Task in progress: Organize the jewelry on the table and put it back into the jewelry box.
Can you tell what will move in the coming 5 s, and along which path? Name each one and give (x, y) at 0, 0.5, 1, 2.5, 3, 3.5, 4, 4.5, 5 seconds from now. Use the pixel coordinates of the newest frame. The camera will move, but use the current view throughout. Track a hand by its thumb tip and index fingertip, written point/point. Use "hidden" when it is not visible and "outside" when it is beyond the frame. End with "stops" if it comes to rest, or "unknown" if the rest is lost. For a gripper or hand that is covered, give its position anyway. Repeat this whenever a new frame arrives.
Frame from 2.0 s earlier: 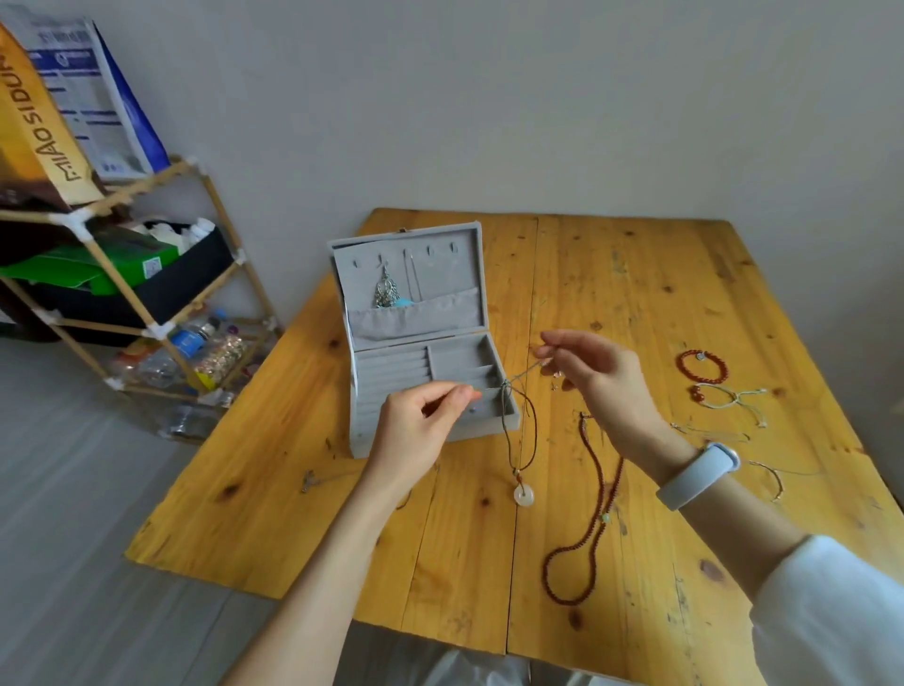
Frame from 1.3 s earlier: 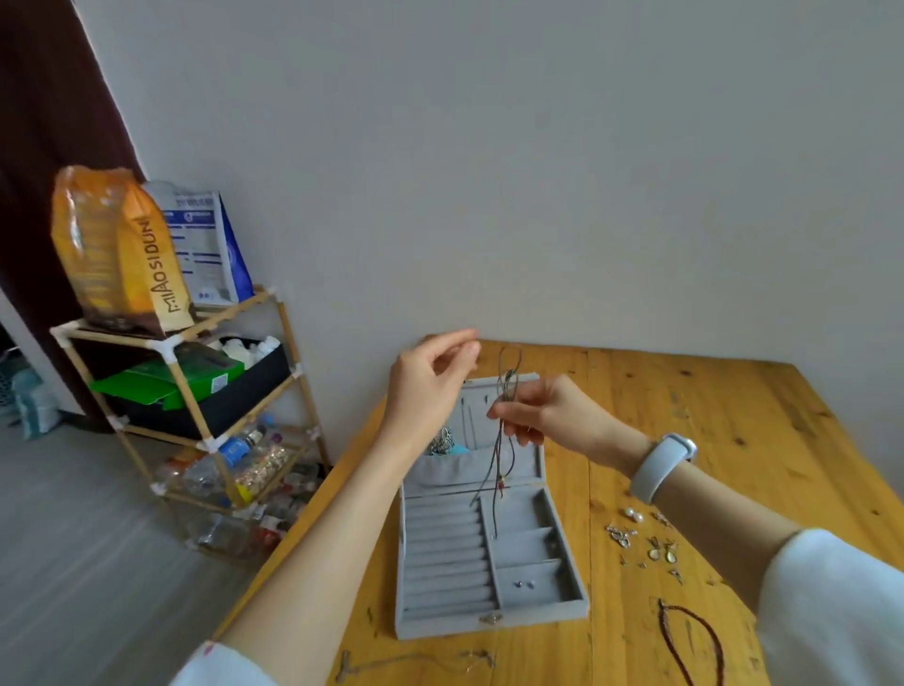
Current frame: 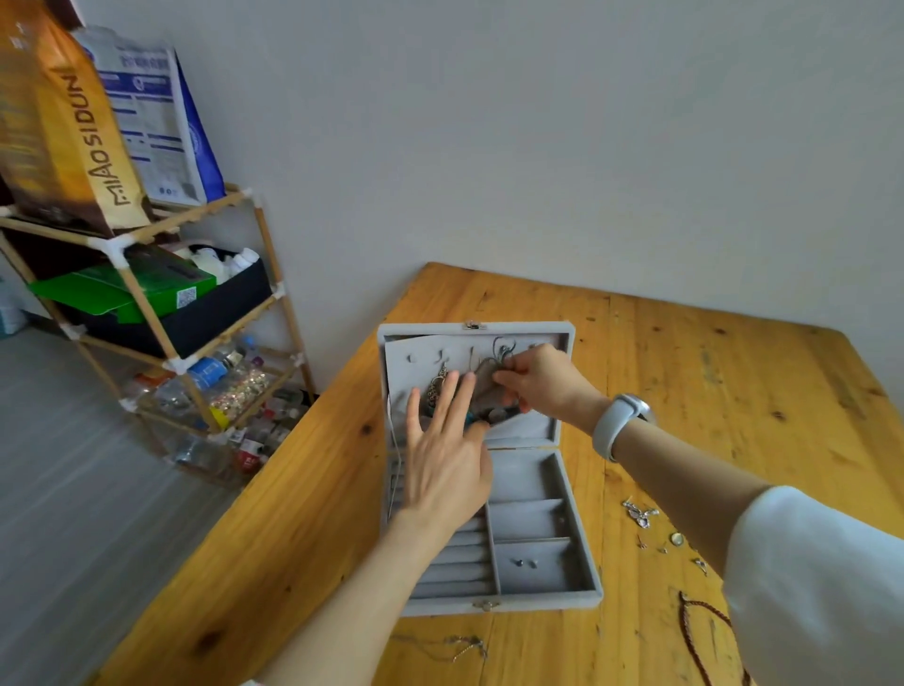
dark red beaded necklace: (702, 639) (702, 639) (702, 639) (702, 639) outside (669, 644) (584, 321) (569, 336) (568, 349)
left hand: (472, 451)/(476, 436) (470, 445)/(468, 424) (471, 448)/(468, 427) (544, 546)/(541, 515) outside/(614, 665) (704, 659)/(699, 600) (529, 363)/(530, 360) (526, 358)/(530, 347) (512, 376)/(518, 368)
right hand: (500, 368)/(508, 393) (497, 382)/(511, 383) (519, 335)/(509, 344) (628, 519)/(602, 490) (730, 628)/(726, 617) (696, 507)/(676, 511) (676, 267)/(659, 259) (644, 274)/(628, 265) (646, 303)/(630, 295)

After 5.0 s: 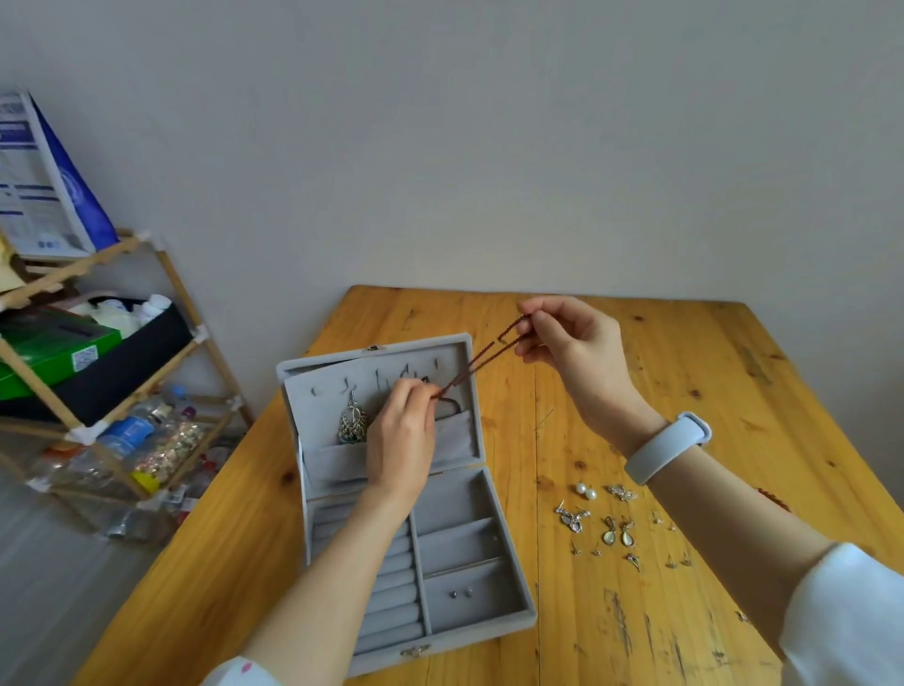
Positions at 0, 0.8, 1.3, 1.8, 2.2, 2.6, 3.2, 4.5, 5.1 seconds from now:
dark red beaded necklace: (475, 365) (460, 401) (439, 417) (436, 420) (442, 397) (437, 399) (434, 394) (444, 392) (444, 392)
left hand: (427, 399)/(432, 390) (432, 436)/(427, 445) (417, 446)/(418, 440) (412, 458)/(418, 439) (432, 463)/(428, 438) (423, 474)/(426, 441) (420, 482)/(427, 443) (502, 544)/(498, 511) (551, 497)/(549, 473)
right hand: (535, 311)/(516, 306) (470, 351)/(451, 346) (457, 396)/(444, 392) (452, 399)/(433, 397) (449, 363)/(443, 360) (450, 354)/(448, 358) (452, 378)/(450, 360) (584, 515)/(572, 505) (595, 478)/(594, 473)

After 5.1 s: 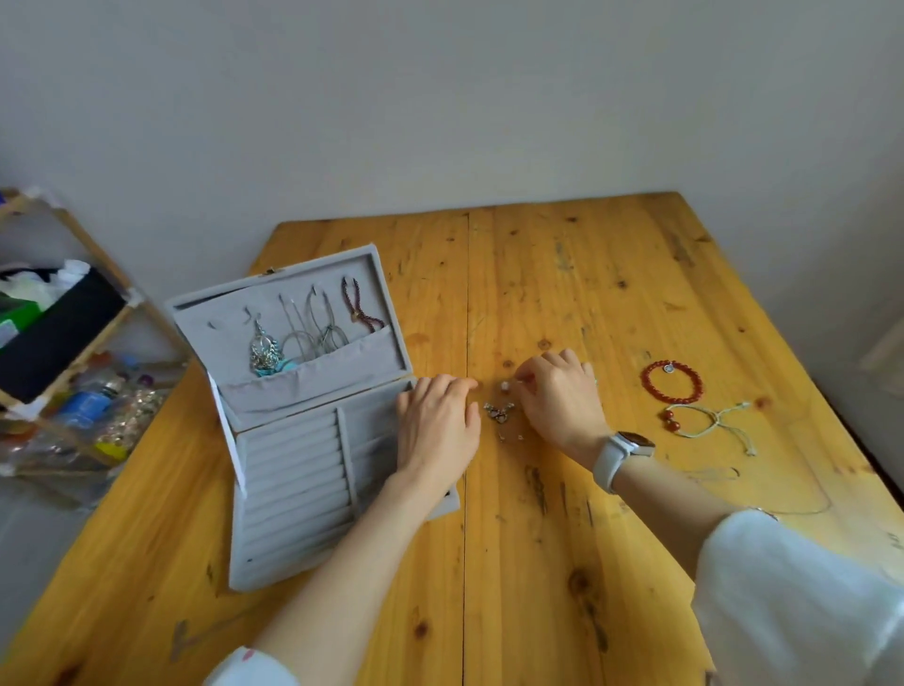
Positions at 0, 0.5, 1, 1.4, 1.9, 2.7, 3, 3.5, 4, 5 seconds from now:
white pearl stud earring: (504, 385) (498, 372) (254, 456) hidden hidden (247, 451) stops
white pearl stud earring: (516, 383) (538, 382) (357, 431) (346, 435) (349, 437) (269, 443) (267, 442) (275, 438) (266, 446) (266, 446)
ornate gold and pearl earring: (538, 383) (538, 383) (538, 383) (538, 383) (538, 383) (538, 383) (538, 383) (538, 383) (503, 380) (425, 373)
ornate gold and pearl earring: (549, 385) (549, 385) (549, 385) (549, 385) (549, 385) (549, 385) (549, 385) (549, 385) (534, 381) (501, 371)
left hand: (473, 393)/(473, 373) (499, 371)/(496, 370) (253, 467)/(253, 463) (220, 487)/(227, 481) (248, 477)/(253, 442) (253, 491)/(252, 455) (253, 490)/(250, 460) (256, 490)/(255, 451) (419, 416)/(432, 392) (419, 372)/(432, 360)
right hand: (517, 372)/(519, 369) (550, 386)/(542, 379) (357, 433)/(350, 427) (347, 435)/(343, 430) (348, 437)/(345, 426) (274, 437)/(272, 433) (275, 432)/(271, 431) (291, 432)/(273, 421) (516, 389)/(504, 382) (507, 374)/(491, 370)

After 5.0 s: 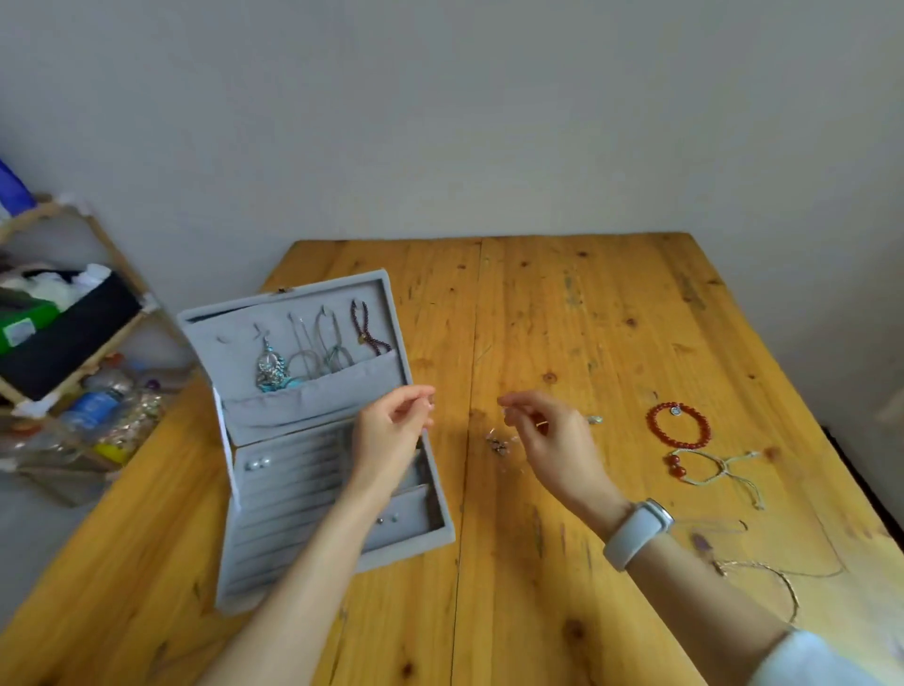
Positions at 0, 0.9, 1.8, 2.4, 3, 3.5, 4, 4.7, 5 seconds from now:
ornate gold and pearl earring: (428, 400) (315, 452) (312, 442) (320, 446) (309, 449) stops
ornate gold and pearl earring: (504, 403) (377, 454) (324, 436) (329, 444) stops
small silver stud earring: (585, 419) (585, 419) (585, 419) (585, 419) (585, 419) hidden hidden (409, 464) (316, 500)
small silver stud earring: (596, 420) (596, 420) (596, 420) (596, 420) (596, 420) (596, 420) (533, 434) (417, 460) (330, 496)
left hand: (422, 399)/(436, 387) (297, 448)/(314, 437) (301, 484)/(304, 451) (299, 478)/(305, 451) (300, 477)/(315, 453) (459, 435)/(467, 411) (478, 429)/(482, 411) (409, 469)/(417, 459) (325, 502)/(324, 498)
right hand: (510, 407)/(495, 401) (381, 456)/(373, 442) (328, 434)/(329, 426) (325, 446)/(338, 430) (367, 448)/(355, 432) (530, 425)/(526, 416) (598, 413)/(597, 404) (420, 460)/(421, 461) (333, 495)/(323, 501)

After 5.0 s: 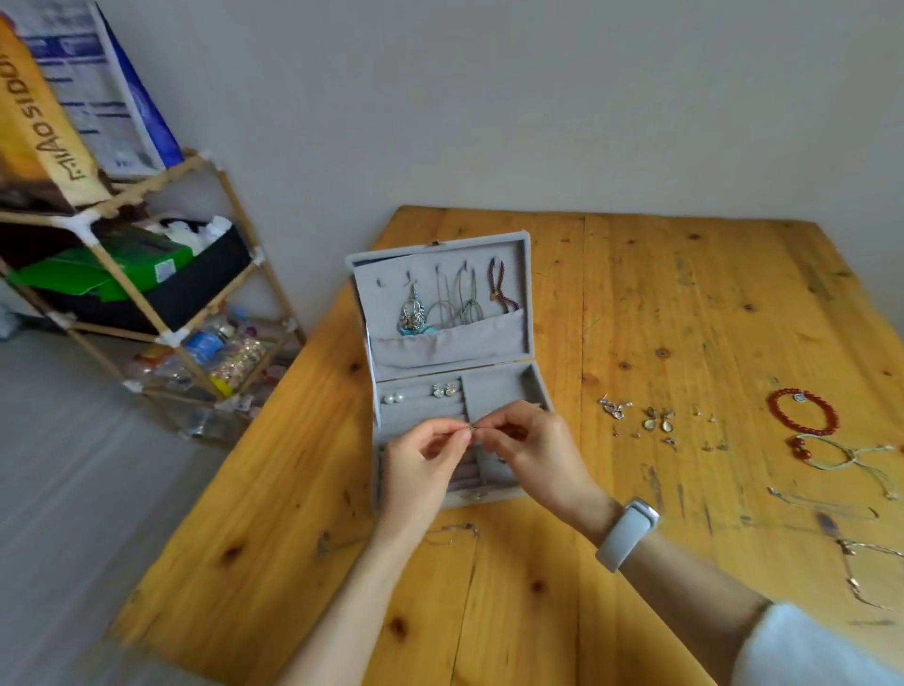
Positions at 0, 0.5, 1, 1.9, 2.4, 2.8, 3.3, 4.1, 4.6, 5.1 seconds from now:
small silver stud earring: (469, 429) (404, 414) (419, 419) stops
small silver stud earring: (476, 429) (444, 404) (432, 410) (432, 416) (426, 416) (424, 415) (426, 418) hidden hidden (426, 417)
silver dangling earring: (607, 406) (607, 406) (607, 406) (607, 406) (607, 406) (607, 406) (607, 406) hidden hidden (529, 483)
left hand: (466, 434)/(474, 429) (399, 411)/(403, 410) (411, 412)/(414, 413) (413, 417)/(415, 410) (406, 417)/(412, 407) (407, 415)/(412, 408) (416, 415)/(419, 408) (452, 437)/(449, 420) (458, 441)/(451, 429) (519, 484)/(534, 477)
right hand: (475, 429)/(469, 432) (451, 404)/(442, 403) (440, 403)/(431, 403) (437, 409)/(438, 405) (430, 405)/(425, 405) (426, 404)/(433, 404) (432, 407)/(434, 405) (572, 395)/(565, 383) (605, 383)/(601, 382) (529, 482)/(533, 481)

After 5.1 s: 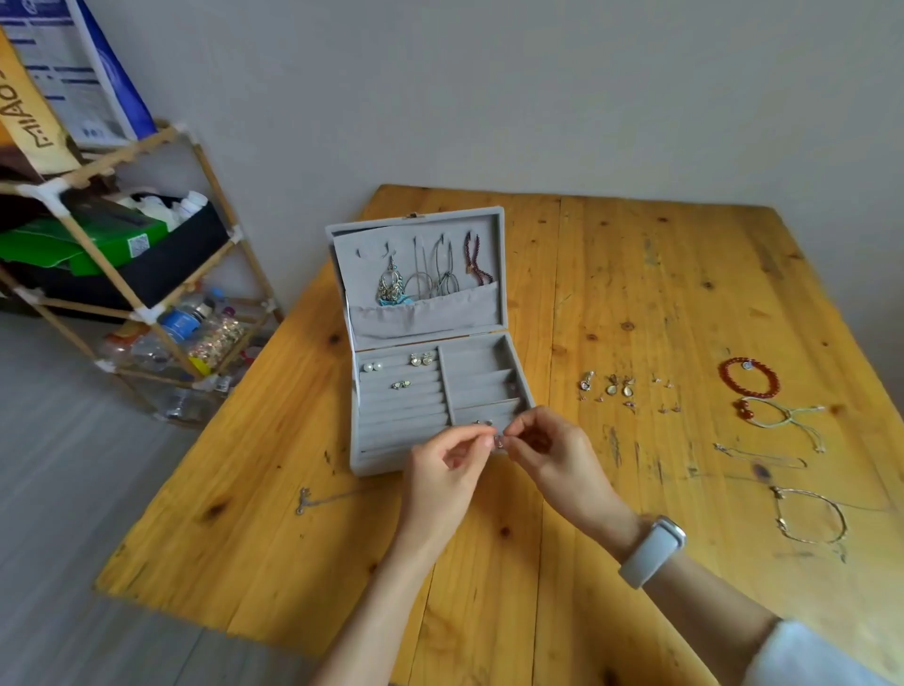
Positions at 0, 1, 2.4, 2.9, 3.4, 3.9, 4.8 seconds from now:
silver dangling earring: (499, 440) (433, 420) hidden (312, 451) (316, 445) (331, 424) (382, 417)
silver dangling earring: (586, 380) hidden (390, 436) (377, 419) stops
left hand: (489, 439)/(502, 430) (427, 397)/(439, 388) (304, 447)/(325, 422) (321, 437)/(318, 417) (324, 434)/(319, 413) (336, 418)/(332, 399) (387, 405)/(389, 395)
right hand: (498, 438)/(501, 436) (583, 361)/(582, 359) (390, 418)/(380, 420) (379, 396)/(366, 405) (379, 397)/(374, 394) (395, 399)/(381, 392) (436, 402)/(428, 401)

